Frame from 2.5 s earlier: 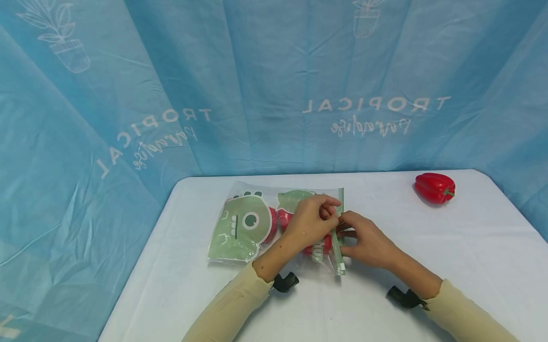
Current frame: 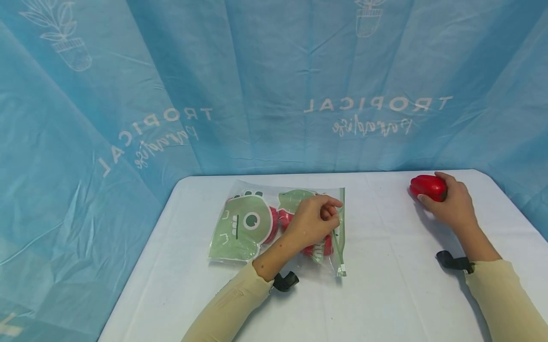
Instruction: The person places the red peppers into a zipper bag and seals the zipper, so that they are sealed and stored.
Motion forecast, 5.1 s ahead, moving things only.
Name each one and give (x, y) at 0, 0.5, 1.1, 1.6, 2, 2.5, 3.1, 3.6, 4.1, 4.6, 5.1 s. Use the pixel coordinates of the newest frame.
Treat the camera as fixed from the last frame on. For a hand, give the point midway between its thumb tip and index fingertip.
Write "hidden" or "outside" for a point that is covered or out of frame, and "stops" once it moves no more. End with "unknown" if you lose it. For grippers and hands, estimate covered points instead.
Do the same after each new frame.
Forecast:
red bell pepper: (429, 188) (410, 192) (387, 201) (360, 217) (351, 219) (343, 220) (334, 222) hidden hidden hidden hidden
right hand: (423, 188) (403, 193) (380, 202) (353, 217) (344, 220) (340, 219) (331, 225) (324, 226) (331, 227) (328, 226) (340, 240)

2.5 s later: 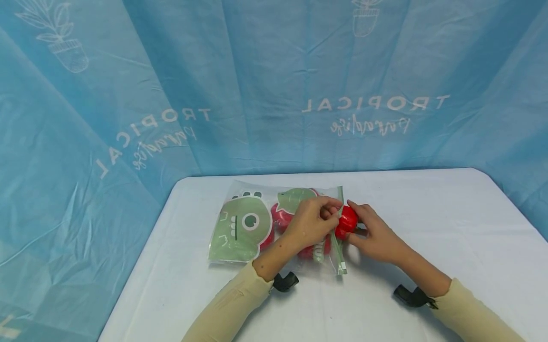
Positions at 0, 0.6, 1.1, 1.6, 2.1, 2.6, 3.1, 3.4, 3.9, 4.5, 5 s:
red bell pepper: (342, 219) (332, 222) hidden hidden hidden hidden hidden hidden (306, 212) stops
left hand: (333, 211) (333, 211) (332, 208) (332, 209) (331, 209) (332, 209) (333, 209) (329, 204) (320, 227) (344, 275) (326, 251)
right hand: (339, 218) (329, 225) (323, 226) (329, 226) (327, 226) (339, 239) (331, 254) (331, 254) (333, 248) stops

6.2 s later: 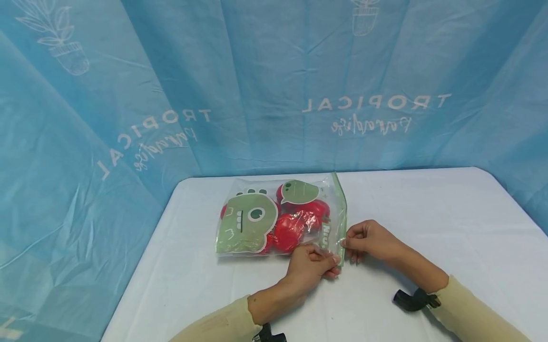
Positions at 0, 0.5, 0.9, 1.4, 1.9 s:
clear zipper bag with green dinosaur print: (282, 217) (282, 216) (282, 216) (290, 217) (301, 216)
left hand: (330, 255) (328, 257) (328, 258) (336, 260) (348, 255)
right hand: (337, 246) (336, 227) (335, 208) (342, 187) (350, 176)

